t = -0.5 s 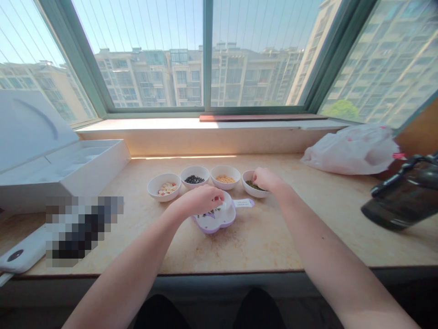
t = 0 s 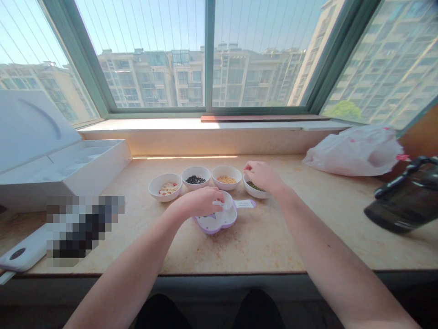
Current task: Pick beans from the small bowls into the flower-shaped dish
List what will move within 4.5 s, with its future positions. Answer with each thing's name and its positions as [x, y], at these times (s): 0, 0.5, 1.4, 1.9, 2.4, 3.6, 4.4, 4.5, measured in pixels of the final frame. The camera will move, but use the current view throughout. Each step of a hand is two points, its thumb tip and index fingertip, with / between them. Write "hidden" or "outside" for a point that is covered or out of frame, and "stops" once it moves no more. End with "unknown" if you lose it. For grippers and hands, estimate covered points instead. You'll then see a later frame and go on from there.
left hand: [222, 210]/[224, 210] [217, 213]/[218, 213] [216, 213]/[220, 215] [221, 209]/[217, 213] [221, 171]/[214, 174] [215, 199]/[215, 206] [216, 197]/[216, 203] [219, 192]/[218, 199]
right hand: [246, 173]/[245, 176] [230, 173]/[231, 176] [231, 173]/[232, 176] [231, 174]/[232, 177] [226, 171]/[225, 173] [246, 168]/[247, 171] [250, 173]/[252, 177] [249, 173]/[252, 176]

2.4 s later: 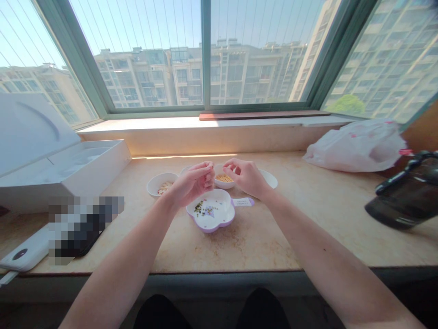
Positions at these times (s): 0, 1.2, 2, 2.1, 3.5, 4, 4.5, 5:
left hand: [217, 170]/[211, 172] [213, 198]/[214, 204] [215, 195]/[215, 201] [217, 190]/[217, 197] [216, 196]/[217, 199] unknown
right hand: [224, 169]/[223, 171] [245, 165]/[245, 169] [249, 171]/[251, 174] [248, 171]/[251, 174] [233, 163]/[229, 169] [256, 171]/[252, 172] [257, 173]/[253, 174] [246, 168]/[245, 170]

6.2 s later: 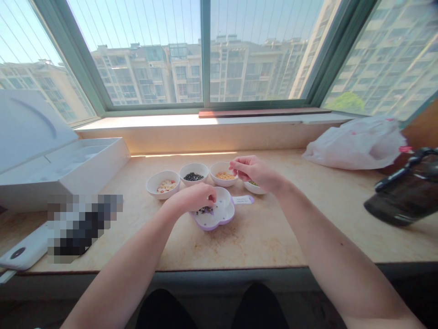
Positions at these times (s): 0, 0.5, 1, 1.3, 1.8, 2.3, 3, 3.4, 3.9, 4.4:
right hand: [228, 163]/[230, 173] [245, 163]/[250, 170] [237, 162]/[237, 167] [220, 172]/[219, 172] [217, 176]/[217, 178] [221, 180]/[226, 186] [224, 176]/[228, 182] [255, 166]/[254, 168] [232, 165]/[233, 169] [213, 178]/[217, 179]

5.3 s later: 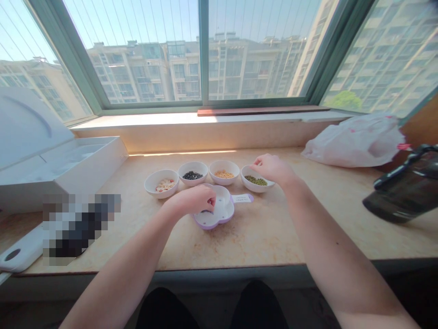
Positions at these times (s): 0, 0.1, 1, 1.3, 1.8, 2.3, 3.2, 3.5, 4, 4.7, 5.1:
left hand: [221, 205]/[218, 205] [224, 197]/[221, 200] [220, 168]/[214, 175] [220, 168]/[214, 176] [222, 175]/[215, 181] [208, 192]/[207, 193] [203, 192]/[203, 198] [205, 190]/[203, 197] [217, 172]/[205, 176] [218, 175]/[215, 181] [200, 209]/[205, 208]
right hand: [251, 169]/[254, 170] [249, 168]/[252, 171] [224, 169]/[224, 169] [215, 178]/[214, 171] [212, 175]/[215, 179] [233, 155]/[234, 163] [251, 169]/[253, 173] [250, 166]/[253, 169] [228, 162]/[229, 168] [213, 173]/[215, 177] [248, 164]/[250, 168]

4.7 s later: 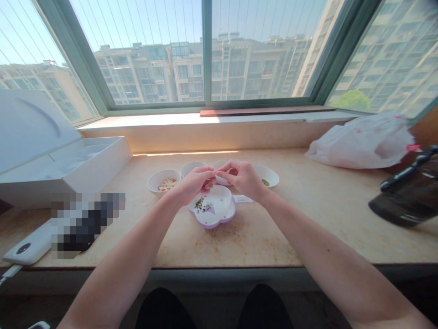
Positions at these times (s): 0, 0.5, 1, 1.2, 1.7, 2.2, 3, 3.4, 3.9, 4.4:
left hand: [219, 175]/[216, 181] [202, 208]/[207, 208] [200, 167]/[206, 164] [200, 166]/[205, 161] [202, 169]/[208, 164] [204, 169]/[209, 166] [204, 169]/[210, 166] [200, 167]/[206, 165] [201, 168]/[207, 165] [205, 194]/[209, 201]
right hand: [215, 173]/[217, 176] [250, 164]/[252, 168] [227, 174]/[225, 178] [204, 213]/[198, 220] [206, 202]/[195, 208] unknown

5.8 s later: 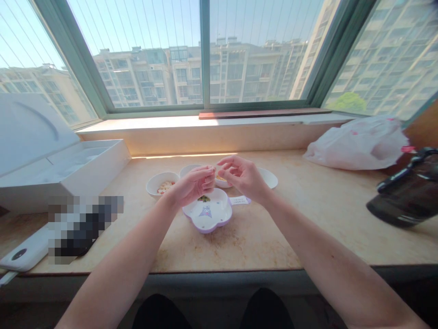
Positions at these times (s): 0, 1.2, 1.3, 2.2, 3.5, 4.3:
left hand: [218, 172]/[211, 177] [208, 199]/[207, 204] [208, 198]/[207, 203] [222, 176]/[214, 179] [196, 189]/[201, 196] [202, 193]/[204, 200]
right hand: [217, 173]/[216, 168] [252, 176]/[255, 178] [250, 175]/[253, 176] [215, 179]/[216, 174] [262, 175]/[261, 176] [236, 175]/[234, 176]

